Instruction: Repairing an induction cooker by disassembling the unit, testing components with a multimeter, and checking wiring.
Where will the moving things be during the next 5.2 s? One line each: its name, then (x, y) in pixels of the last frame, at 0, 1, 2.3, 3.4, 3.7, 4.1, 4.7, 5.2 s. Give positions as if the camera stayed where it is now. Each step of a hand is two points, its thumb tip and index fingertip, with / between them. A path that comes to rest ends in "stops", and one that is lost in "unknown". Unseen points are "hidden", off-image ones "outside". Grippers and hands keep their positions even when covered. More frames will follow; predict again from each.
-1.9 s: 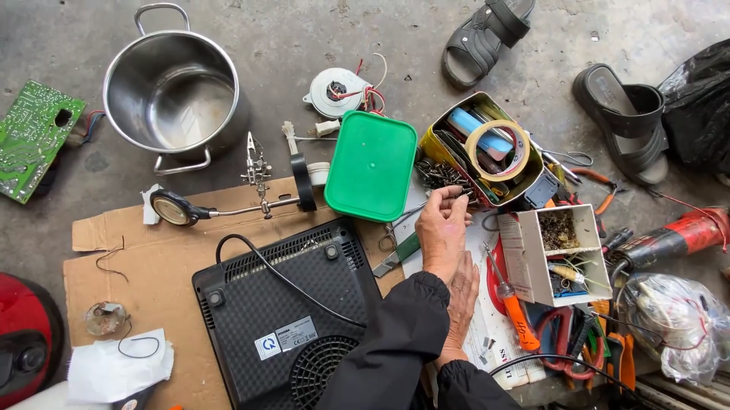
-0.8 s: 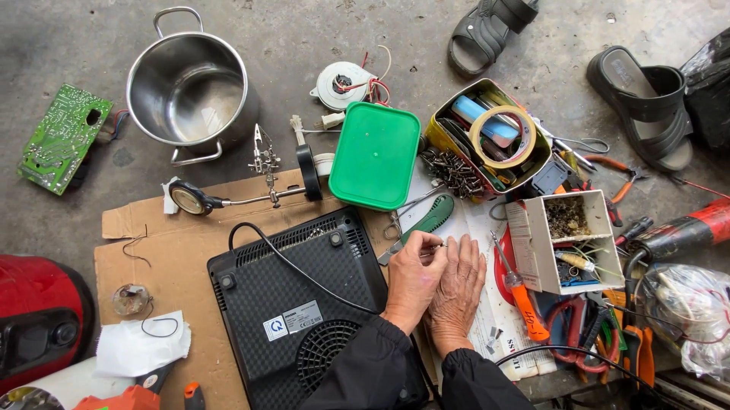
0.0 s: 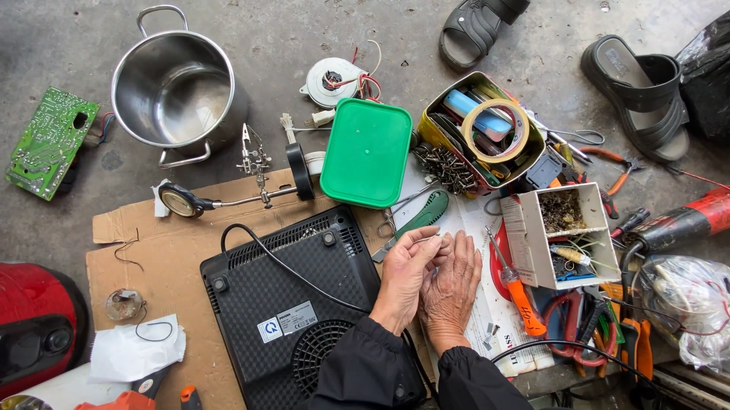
green utility knife: (417, 221) (417, 221) (391, 244) (398, 244) stops
small metal screw: (438, 236) (437, 238) (431, 194) hidden hidden hidden hidden hidden
left hand: (435, 244)/(435, 231) (441, 250)/(435, 224) (437, 200)/(433, 188) (445, 185)/(439, 176) (448, 181)/(442, 167) (446, 177)/(444, 172) (447, 176)/(447, 175) (442, 175)/(441, 169)

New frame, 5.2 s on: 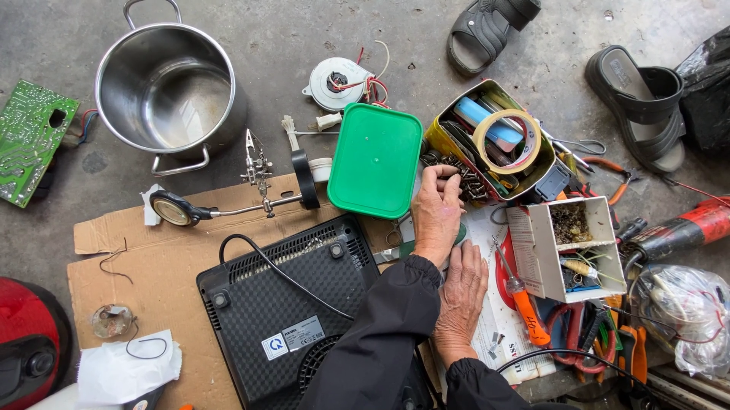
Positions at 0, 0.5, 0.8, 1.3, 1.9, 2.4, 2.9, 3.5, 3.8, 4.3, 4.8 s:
left hand: (457, 180)/(455, 173) (464, 179)/(462, 170) (462, 180)/(460, 173) (463, 180)/(458, 174) (464, 192)/(463, 188) (458, 189)/(457, 188) (435, 194)/(431, 180) (444, 188)/(432, 168) (448, 188)/(435, 168) (446, 185)/(434, 168) (445, 182)/(438, 171)

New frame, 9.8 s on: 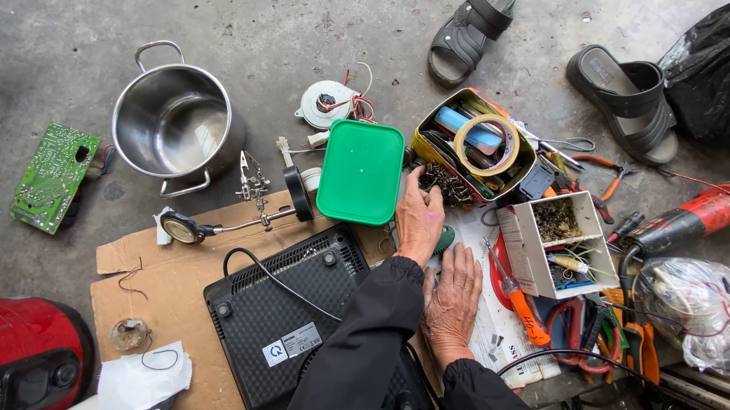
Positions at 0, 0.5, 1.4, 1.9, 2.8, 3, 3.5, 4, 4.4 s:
small metal screw: hidden hidden hidden hidden (444, 197) (451, 197) (450, 201) (455, 208) hidden
left hand: (433, 190)/(421, 168) (430, 191)/(422, 175) (430, 176)/(429, 175) (429, 183)/(428, 185) (446, 201)/(438, 195) (455, 205)/(443, 197) (457, 210)/(444, 199) (455, 214)/(449, 212) (453, 212)/(452, 211)

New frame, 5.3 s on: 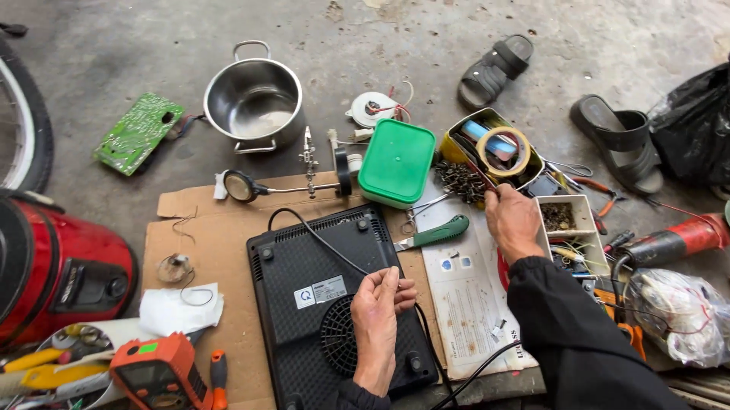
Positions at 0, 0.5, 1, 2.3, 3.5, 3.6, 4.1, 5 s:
yellow tool tin with screws stuck to its side: (488, 156) (484, 165) (496, 170) (497, 168) (498, 163) stops
left hand: (393, 273)/(399, 275) (421, 296)/(427, 300) (433, 286)/(439, 279) (465, 203)/(465, 192) (470, 201)/(469, 187) (471, 202)/(469, 187) (475, 202)/(470, 178) (486, 203)/(483, 185)
right hand: (490, 194)/(496, 200) (487, 189)/(482, 204) (515, 187)/(508, 199) (529, 171)/(534, 192) (530, 168)/(537, 189) stops

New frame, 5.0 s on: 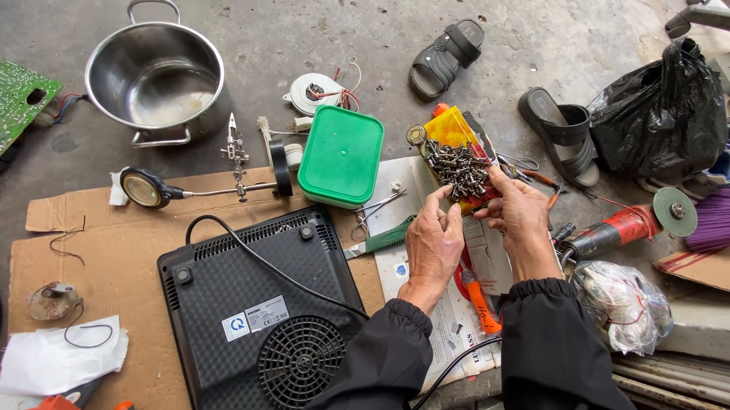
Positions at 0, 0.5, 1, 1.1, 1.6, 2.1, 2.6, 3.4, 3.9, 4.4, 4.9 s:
left hand: (454, 208)/(450, 188) (461, 205)/(450, 183) (454, 200)/(442, 178) (453, 197)/(438, 174) (451, 199)/(434, 176) (447, 197)/(434, 175) (449, 191)/(441, 179) (446, 184)/(448, 180) (452, 184)/(448, 179) (453, 187)/(449, 180) (457, 192)/(454, 185)

